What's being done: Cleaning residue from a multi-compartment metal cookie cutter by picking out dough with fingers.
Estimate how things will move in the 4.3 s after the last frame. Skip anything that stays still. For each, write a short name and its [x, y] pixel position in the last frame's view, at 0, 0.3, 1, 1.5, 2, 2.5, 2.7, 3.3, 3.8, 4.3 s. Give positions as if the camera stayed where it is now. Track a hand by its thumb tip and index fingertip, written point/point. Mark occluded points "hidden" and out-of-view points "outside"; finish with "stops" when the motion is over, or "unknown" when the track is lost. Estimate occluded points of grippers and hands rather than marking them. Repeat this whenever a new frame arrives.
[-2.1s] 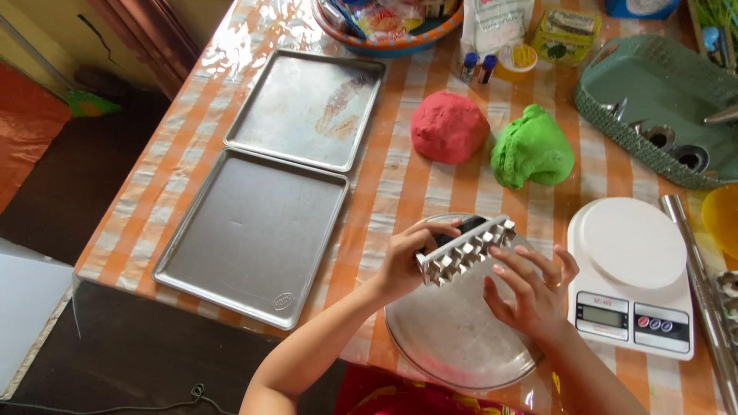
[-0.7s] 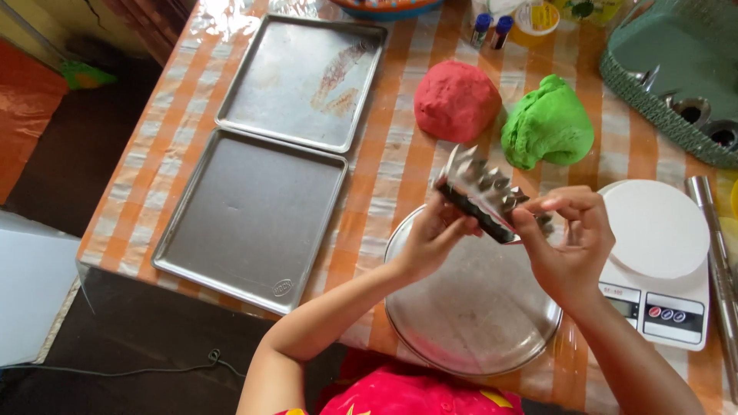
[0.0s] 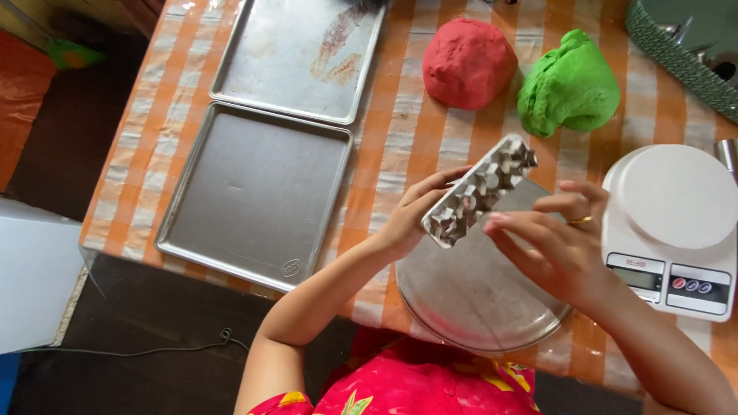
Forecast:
metal multi-star cookie cutter with black handle: [480, 191] [470, 180] [445, 181] [458, 164] [459, 160] [472, 162] [484, 179] [481, 193] [484, 204] [479, 191]
left hand: [450, 189]/[472, 168] [442, 185]/[454, 160] [440, 209]/[409, 178] [455, 204]/[423, 172] [449, 197]/[422, 165] [451, 200]/[448, 165] [472, 242]/[466, 192] [442, 228]/[461, 198] [436, 228]/[464, 202] [434, 221]/[460, 194]
right hand: [485, 224]/[492, 219] [460, 239]/[459, 224] [460, 241]/[482, 190] [495, 212]/[518, 182] [496, 219]/[530, 188] [492, 224]/[514, 203] [485, 239]/[513, 211] [500, 223]/[494, 229] [509, 226]/[495, 235] [492, 205]/[501, 202]

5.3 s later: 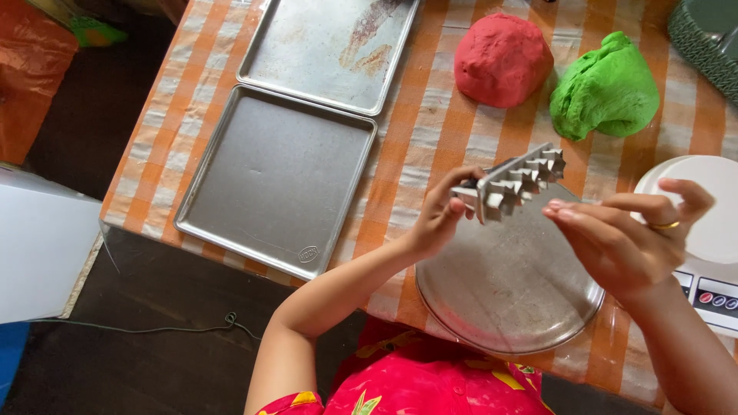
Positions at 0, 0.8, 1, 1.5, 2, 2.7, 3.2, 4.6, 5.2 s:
metal multi-star cookie cutter with black handle: [513, 183] [510, 183] [516, 195] [515, 199] [514, 209] [509, 184] [502, 190] [510, 198] [524, 193]
left hand: [458, 205]/[485, 181] [434, 178]/[490, 185] [447, 194]/[487, 189] [456, 196]/[490, 183] [459, 198]/[494, 191] [439, 176]/[487, 187] [441, 170]/[452, 210] [461, 192]/[487, 186] [478, 205]/[489, 199]
right hand: [550, 205]/[556, 214] [587, 183]/[622, 170] [555, 198]/[588, 180] [531, 209]/[549, 197] [537, 217]/[555, 205] [532, 211]/[542, 199] [519, 224]/[530, 202] [530, 218]/[542, 187] [534, 210]/[551, 189]

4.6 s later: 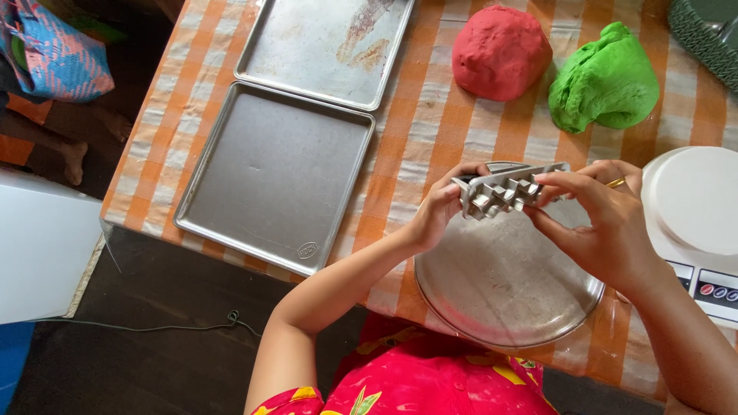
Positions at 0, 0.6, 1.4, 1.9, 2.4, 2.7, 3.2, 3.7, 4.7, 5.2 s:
metal multi-star cookie cutter with black handle: [510, 190] [524, 185] [523, 182] [491, 180] [495, 194] [498, 199] [508, 201] [509, 192] [505, 193] [494, 190]
left hand: [460, 185]/[487, 179] [477, 198]/[488, 192] [474, 195]/[486, 190] [485, 198]/[492, 176] [488, 203]/[503, 184] [486, 204]/[503, 192] [496, 223]/[507, 205] [494, 214]/[501, 192] [487, 207]/[494, 193] [476, 204]/[478, 177]
right hand: [531, 210]/[542, 179] [534, 202]/[551, 181] [532, 205]/[549, 196] [550, 192]/[574, 193] [514, 217]/[521, 215] [521, 216]/[537, 211] [516, 231]/[535, 223] [543, 224]/[578, 205] [529, 224]/[565, 200] [535, 219]/[577, 176]

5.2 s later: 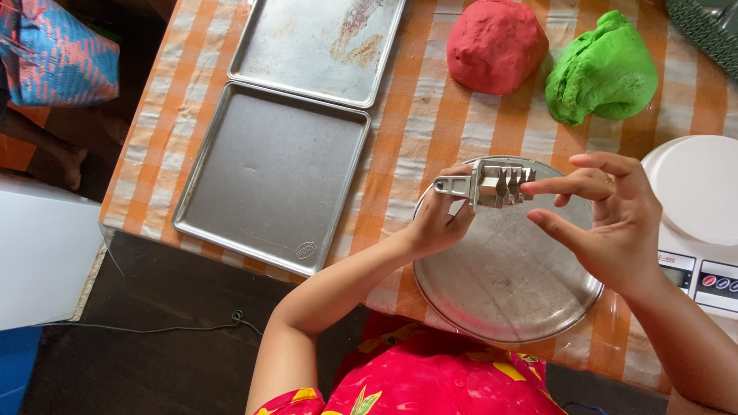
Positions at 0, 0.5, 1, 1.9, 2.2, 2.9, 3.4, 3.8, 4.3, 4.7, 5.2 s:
metal multi-star cookie cutter with black handle: [489, 186] [502, 211] [505, 202] [501, 180] [509, 185] [528, 214] [533, 209] [531, 211] [528, 209] [523, 208] [522, 212]
left hand: [471, 200]/[473, 173] [478, 202]/[485, 195] [478, 199]/[480, 189] [485, 197]/[483, 174] [490, 207]/[500, 177] [488, 230]/[517, 196] [488, 223]/[512, 185] [487, 225]/[514, 186] [486, 223]/[512, 187] [480, 220]/[514, 193] [480, 223]/[516, 201]
right hand: [530, 214]/[571, 171] [531, 225]/[544, 189] [528, 226]/[557, 189] [558, 219]/[616, 208] [557, 215]/[618, 207] [565, 180]/[577, 194] [569, 185]/[601, 211] [571, 191]/[621, 213] [565, 187]/[604, 199] [559, 188]/[584, 184] [561, 189]/[577, 184]

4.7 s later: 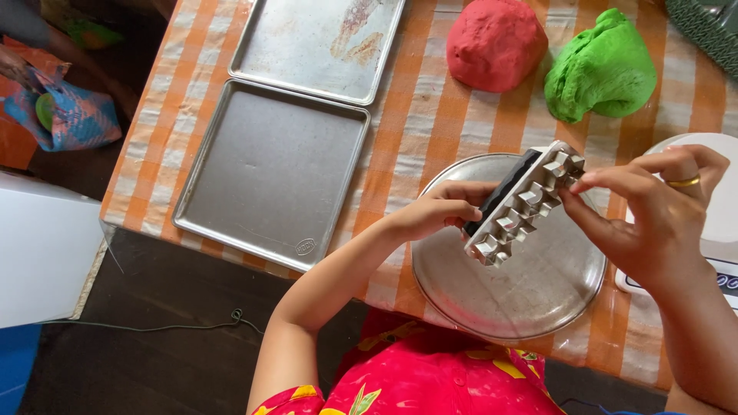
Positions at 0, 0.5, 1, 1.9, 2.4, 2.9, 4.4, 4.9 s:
metal multi-star cookie cutter with black handle: [524, 203] [522, 207] [526, 199] [518, 170] [506, 155] [502, 152] [451, 187] [438, 212]
left hand: [480, 215]/[514, 188] [480, 218]/[516, 196] [485, 210]/[513, 176] [482, 192]/[502, 153] [475, 180]/[490, 141] [472, 178]/[486, 138] [456, 177]/[459, 175] [432, 177]/[423, 186]
right hand: [559, 182]/[584, 178] [561, 184]/[577, 178] [560, 194]/[590, 165] [579, 187]/[607, 163] [626, 135]/[625, 129] [605, 138]/[628, 116] [579, 185]/[588, 188] [585, 187]/[587, 195]

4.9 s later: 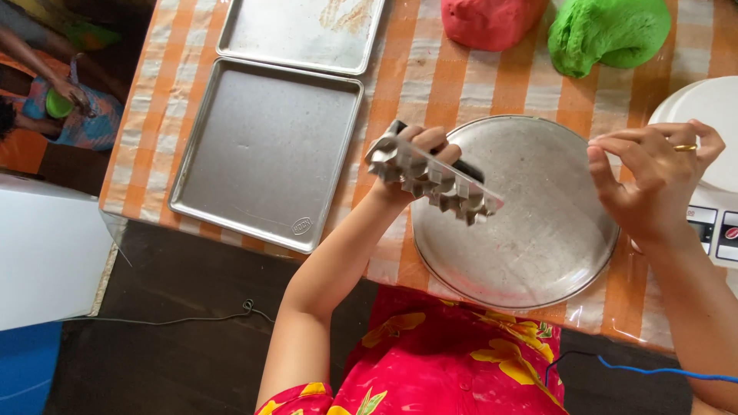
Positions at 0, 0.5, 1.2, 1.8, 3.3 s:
metal multi-star cookie cutter with black handle: [436, 176] [447, 121] [432, 107] [426, 98] [552, 150]
left hand: [427, 139]/[419, 150] [412, 113]/[430, 101] [456, 107]/[435, 104] [458, 108]/[431, 87] [511, 193]/[535, 181]
right hand: [596, 141]/[598, 150] [608, 135]/[607, 143] [609, 136]/[608, 146] [605, 140]/[605, 149] [617, 158]/[620, 151]

